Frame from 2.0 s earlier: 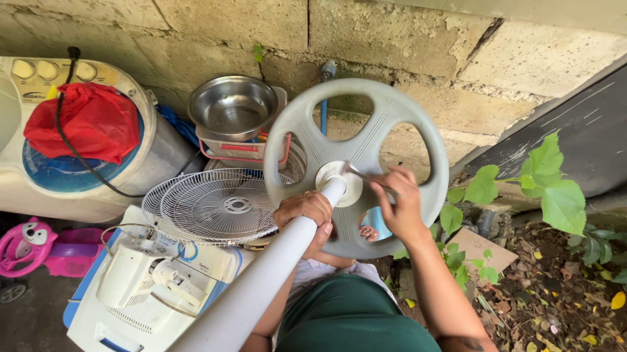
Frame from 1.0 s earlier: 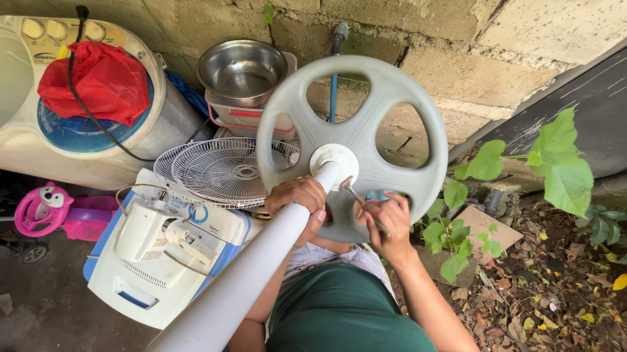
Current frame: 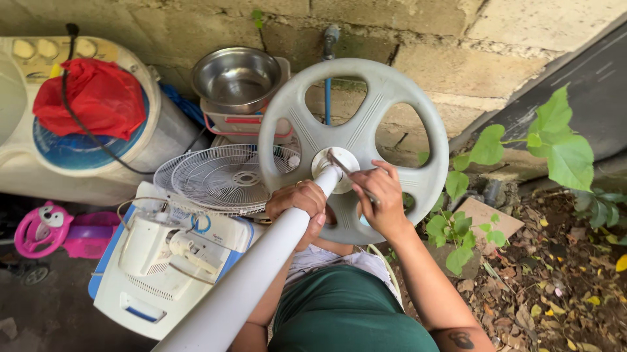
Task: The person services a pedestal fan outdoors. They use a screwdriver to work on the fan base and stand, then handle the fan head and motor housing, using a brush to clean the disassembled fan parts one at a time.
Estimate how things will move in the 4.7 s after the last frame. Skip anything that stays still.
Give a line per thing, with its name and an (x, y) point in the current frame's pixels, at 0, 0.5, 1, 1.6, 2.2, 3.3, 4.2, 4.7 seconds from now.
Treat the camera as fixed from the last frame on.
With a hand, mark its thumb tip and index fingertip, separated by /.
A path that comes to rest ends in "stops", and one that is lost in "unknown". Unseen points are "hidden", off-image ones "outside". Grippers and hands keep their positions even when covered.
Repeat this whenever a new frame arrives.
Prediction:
fan stand with round gray base: (333, 171) (363, 166) (369, 165) (379, 160) (382, 157) (408, 158) (411, 162) (416, 166)
small thin-handled brush: (350, 174) (379, 200) (391, 176) (403, 173) (412, 194) (428, 204) (422, 186) (428, 205)
left hand: (324, 212)/(313, 214) (348, 201)/(338, 201) (352, 200)/(343, 200) (362, 195)/(353, 192) (371, 193)/(360, 190) (388, 192)/(380, 186) (389, 197)/(382, 191) (392, 199)/(385, 194)
right hand: (356, 185)/(355, 179) (386, 208)/(385, 209) (394, 194)/(396, 187) (405, 178)/(406, 176) (416, 200)/(416, 200) (425, 201)/(425, 200) (425, 194)/(424, 190) (428, 213)/(426, 210)

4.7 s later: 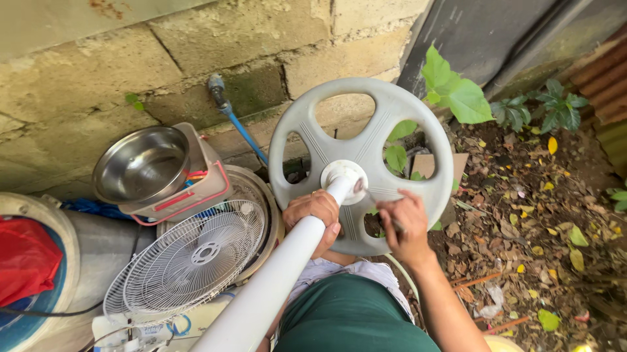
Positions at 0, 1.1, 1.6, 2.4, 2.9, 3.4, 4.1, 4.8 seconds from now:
fan stand with round gray base: (343, 183) (349, 184) (355, 161) (327, 200) (360, 185) (370, 189) stops
small thin-handled brush: (377, 202) (407, 220) (420, 179) (388, 174) (387, 188) (410, 204) (404, 189) (405, 188)
left hand: (338, 223)/(328, 223) (338, 219)/(330, 220) (334, 181)/(322, 184) (332, 193)/(319, 195) (318, 230)/(312, 225) (339, 235)/(329, 235) (347, 238)/(338, 237) (347, 236)/(338, 233)
right hand: (380, 210)/(377, 208) (405, 214)/(399, 208) (434, 183)/(425, 175) (397, 176)/(388, 172) (394, 192)/(389, 184) (415, 206)/(411, 202) (403, 189)/(405, 189) (405, 184)/(406, 184)

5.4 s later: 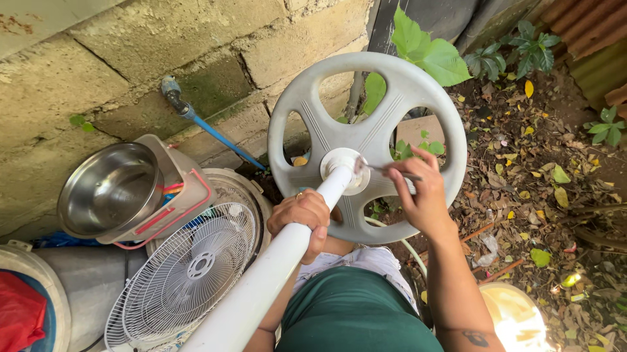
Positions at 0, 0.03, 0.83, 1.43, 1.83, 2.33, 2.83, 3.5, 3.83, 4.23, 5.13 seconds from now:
fan stand with round gray base: (343, 173) (343, 172) (333, 167) (335, 173) (336, 174) (332, 169) (327, 167) (324, 165) (342, 156) (351, 149) (349, 189)
small thin-handled brush: (386, 171) (394, 174) (394, 177) (384, 133) (390, 128) (407, 113) (431, 177) (427, 171) (388, 179) (415, 181) (401, 243)
left hand: (326, 224)/(316, 225) (326, 223)/(316, 224) (315, 212)/(304, 215) (317, 221)/(307, 224) (322, 223)/(311, 226) (316, 217)/(307, 220) (312, 206)/(303, 208) (326, 189)/(313, 194) (338, 107)/(328, 123) (356, 81)/(347, 106) (311, 95)/(305, 94)
right hand: (391, 171)/(387, 172) (395, 173)/(390, 175) (398, 171)/(394, 176) (393, 131)/(387, 133) (399, 127)/(392, 124) (410, 117)/(408, 112) (432, 172)/(431, 172) (421, 170)/(420, 168) (387, 179)/(386, 176) (417, 177)/(416, 175) (389, 237)/(399, 240)

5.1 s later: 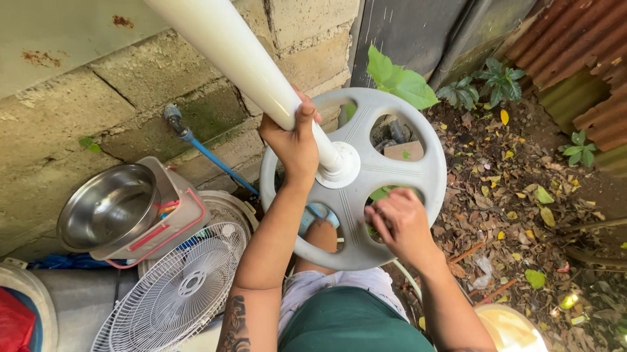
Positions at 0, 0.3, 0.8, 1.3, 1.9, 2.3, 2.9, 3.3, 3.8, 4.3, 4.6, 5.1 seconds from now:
fan stand with round gray base: (335, 163) (341, 156) (347, 157) (348, 155) (357, 159) (356, 182) (355, 187) (342, 189) (338, 205) (324, 213) (314, 214) (315, 215)
small thin-handled brush: (377, 215) (366, 199) (361, 226) (369, 242) (365, 234) (399, 143) (413, 153) (402, 166) (414, 143) hidden hidden hidden
left hand: (310, 103)/(306, 105) (318, 90)/(310, 87) (335, 83)/(324, 76) (333, 79)/(321, 73) (352, 91)/(334, 83) (366, 131)/(353, 119) (362, 148)/(361, 144) (339, 143)/(348, 123) (368, 167)/(362, 142) (333, 183)/(332, 164) (319, 185)/(317, 165) (316, 187)/(311, 167)
right hand: (368, 212)/(376, 213) (366, 208)/(366, 202) (358, 229)/(359, 223) (358, 234)/(362, 233) (354, 233)/(358, 230) (415, 170)/(418, 149) (419, 160)/(415, 151) (412, 172)/(403, 166) (406, 149)/(407, 128) (309, 179)/(315, 168) (296, 188)/(303, 174) (291, 198)/(296, 180)

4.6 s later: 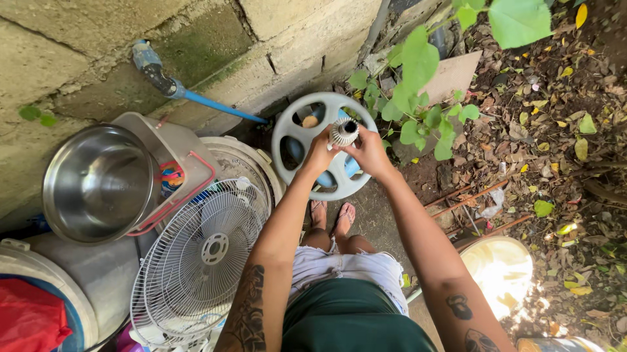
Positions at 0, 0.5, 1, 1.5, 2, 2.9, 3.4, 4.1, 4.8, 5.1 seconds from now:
small thin-handled brush: hidden hidden hidden (340, 224) (301, 288) outside outside hidden hidden (430, 319)
white fan motor head: hidden hidden hidden outside outside outside outside outside (261, 294) (318, 258)
left hand: (352, 138)/(351, 113) (347, 137)/(342, 112) (330, 160)/(307, 115) (321, 221)/(300, 203) (295, 288)/(274, 280) outside outside outside (335, 325)/(321, 317) (390, 338)/(383, 313)
right hand: (325, 144)/(334, 125) (318, 153)/(323, 129) (327, 156)/(347, 121) (317, 231)/(315, 220) (284, 304)/(277, 296) outside outside outside (324, 342)/(325, 328) (402, 324)/(394, 300)

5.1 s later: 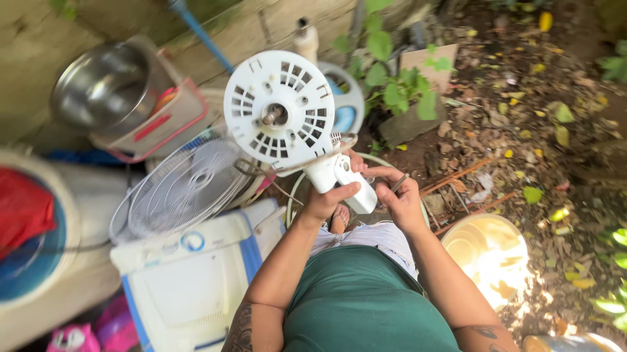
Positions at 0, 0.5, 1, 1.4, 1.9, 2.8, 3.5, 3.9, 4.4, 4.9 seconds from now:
small thin-handled brush: (399, 183) (436, 173) (424, 180) (414, 186) hidden hidden (431, 143) (424, 156) (426, 149) (428, 141)
white fan motor head: (292, 122) (365, 80) (364, 82) (377, 69) (391, 69) (385, 144) (368, 136) (365, 141) (359, 140) (358, 137)
left hand: (358, 188)/(350, 160) (380, 163)/(393, 133) (368, 143)/(386, 125) (381, 143)/(394, 123) (402, 113)/(406, 116) (368, 129)/(376, 136) (384, 144)/(374, 117) (379, 138)/(372, 114) (372, 135)/(368, 114) (369, 131)/(362, 113)
right hand: (372, 190)/(365, 171) (425, 172)/(424, 162) (390, 161)/(389, 166) (396, 174)/(396, 157) (400, 159)/(385, 156) (387, 134)/(401, 112) (413, 126)/(400, 133) (395, 144)/(394, 137) (403, 140)/(396, 163) (398, 150)/(397, 122)

